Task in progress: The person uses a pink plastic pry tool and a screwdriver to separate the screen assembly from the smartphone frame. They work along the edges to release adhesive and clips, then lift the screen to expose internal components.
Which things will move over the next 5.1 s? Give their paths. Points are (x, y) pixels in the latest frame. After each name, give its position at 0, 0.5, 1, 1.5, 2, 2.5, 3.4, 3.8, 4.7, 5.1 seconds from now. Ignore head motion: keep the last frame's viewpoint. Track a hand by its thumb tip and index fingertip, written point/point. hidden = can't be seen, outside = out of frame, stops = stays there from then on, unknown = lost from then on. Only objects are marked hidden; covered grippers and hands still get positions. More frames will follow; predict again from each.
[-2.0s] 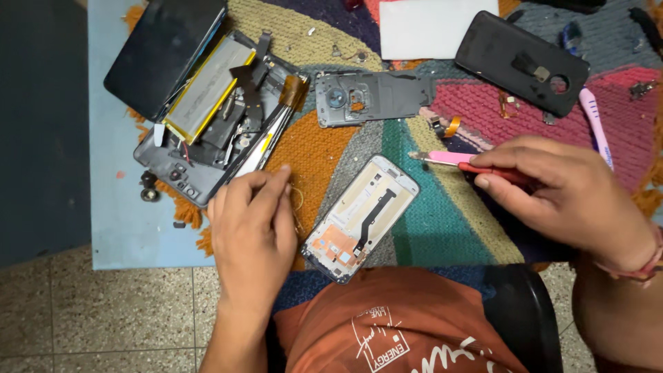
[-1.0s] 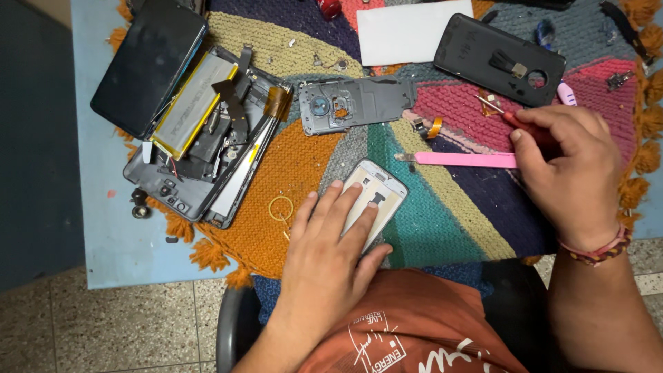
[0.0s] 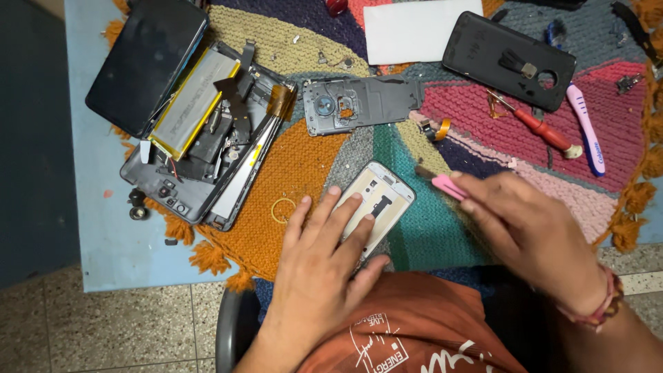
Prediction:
pink pry tool with metal blade: (454, 189) (441, 207) (441, 207) (444, 209) (443, 210) (442, 210) (429, 203) (438, 206) (430, 200) (449, 199)
right hand: (467, 209)/(457, 175) (457, 232)/(440, 194) (455, 229)/(441, 194) (456, 232)/(443, 196) (457, 235)/(441, 196) (456, 237)/(442, 200) (451, 245)/(427, 201) (449, 231)/(435, 194) (446, 238)/(431, 193) (458, 221)/(443, 182)

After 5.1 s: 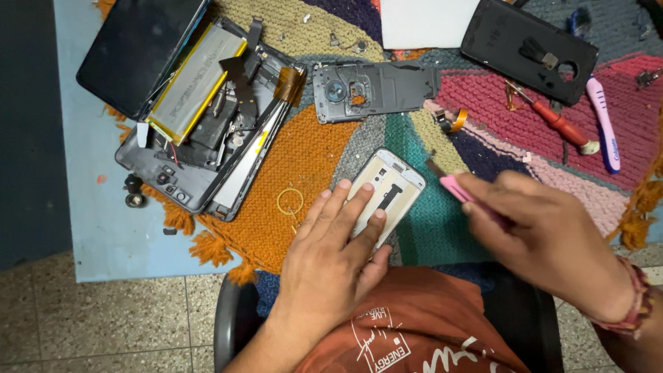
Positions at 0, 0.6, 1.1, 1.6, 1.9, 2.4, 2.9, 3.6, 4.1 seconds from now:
pink pry tool with metal blade: (461, 192) (448, 193) (435, 186) (455, 191) (455, 192) (445, 193) (441, 194) (462, 202) (462, 199)
right hand: (470, 215)/(457, 174) (462, 218)/(446, 185) (456, 230)/(437, 184) (460, 207)/(431, 178) (458, 203)/(432, 180) (462, 226)/(445, 186) (460, 240)/(447, 193) (468, 224)/(440, 190) (470, 211)/(443, 188)

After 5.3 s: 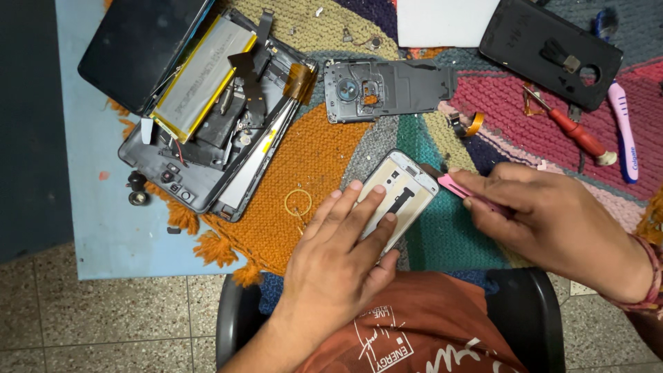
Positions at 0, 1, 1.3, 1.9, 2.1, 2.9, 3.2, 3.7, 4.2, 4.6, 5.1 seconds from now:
pink pry tool with metal blade: (461, 191) (453, 185) (441, 181) (448, 182) (464, 184) (443, 178) (435, 174) (437, 172) (460, 178) (469, 177) (450, 176)
right hand: (468, 216)/(451, 173) (466, 216)/(452, 177) (469, 230)/(444, 183) (465, 215)/(441, 171) (471, 203)/(439, 172) (464, 215)/(442, 175) (476, 220)/(442, 176) (471, 216)/(436, 169) (462, 197)/(436, 162) (465, 185)/(444, 168) (455, 204)/(431, 154)

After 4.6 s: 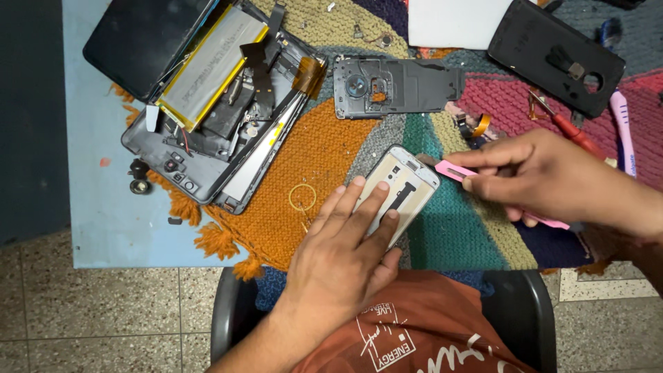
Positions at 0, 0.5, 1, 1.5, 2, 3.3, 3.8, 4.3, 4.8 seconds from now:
pink pry tool with metal blade: (471, 179) (455, 177) (438, 167) (440, 141) (417, 126) (401, 116) (408, 116) (416, 116) (419, 118)
right hand: (467, 187)/(446, 170) (460, 204)/(438, 155) (460, 204)/(437, 154) (450, 162)/(440, 115) (399, 174)/(411, 137) (399, 165)/(400, 149) (398, 166)/(404, 153) (399, 156)/(403, 141) (403, 172)/(405, 142)

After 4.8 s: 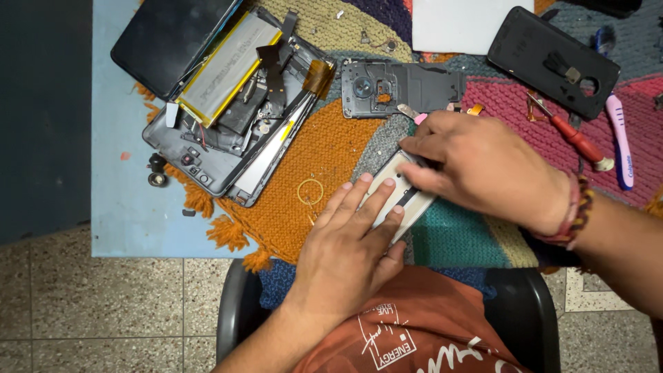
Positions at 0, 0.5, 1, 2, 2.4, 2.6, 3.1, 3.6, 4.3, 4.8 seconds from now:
smartphone frame with screen assembly: (396, 198) (395, 196) (394, 196) (396, 196) (395, 196) (396, 196) (395, 193) (394, 189) (408, 179) (420, 177)
pink pry tool with metal blade: (421, 118) (445, 129) stops
left hand: (400, 247)/(398, 215) (400, 247)/(398, 214) (401, 248)/(399, 214) (400, 248)/(400, 212) (399, 248)/(399, 213) (401, 249)/(400, 212) (395, 249)/(401, 206) (411, 222)/(405, 155) (420, 214)/(405, 134) (419, 210)/(404, 137)
right hand: (406, 173)/(408, 147) (435, 192)/(435, 159) (434, 192)/(433, 167) (441, 205)/(445, 173) (442, 195)/(447, 171) (446, 199)/(447, 173) (437, 206)/(429, 152) (432, 204)/(430, 158) stops

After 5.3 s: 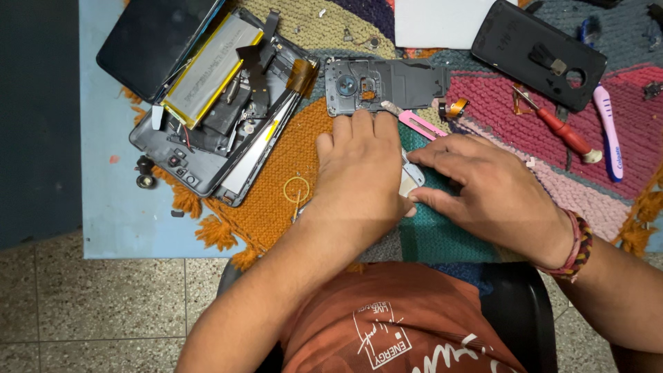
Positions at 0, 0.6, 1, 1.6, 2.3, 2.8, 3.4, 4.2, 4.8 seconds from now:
smartphone frame with screen assembly: (408, 178) (407, 176) (406, 177) (401, 176) (339, 182) (336, 186) (336, 192) stops
pink pry tool with metal blade: (424, 124) (424, 124) (424, 124) (424, 124) (433, 141) (424, 140) (426, 140) (440, 166) (425, 163)
left hand: (410, 205)/(388, 133) (407, 208)/(390, 126) (409, 206)/(386, 130) (409, 198)/(382, 134) (391, 221)/(388, 133) (403, 216)/(380, 142) (396, 228)/(385, 159) (393, 226)/(399, 174) (392, 230)/(391, 195)
right hand: (418, 200)/(412, 159) (416, 197)/(410, 158) (416, 198)/(410, 159) (414, 197)/(413, 157) (439, 164)/(445, 135) (423, 161)/(426, 125) (437, 157)/(430, 123) (449, 176)/(442, 162) (440, 178)/(447, 159)

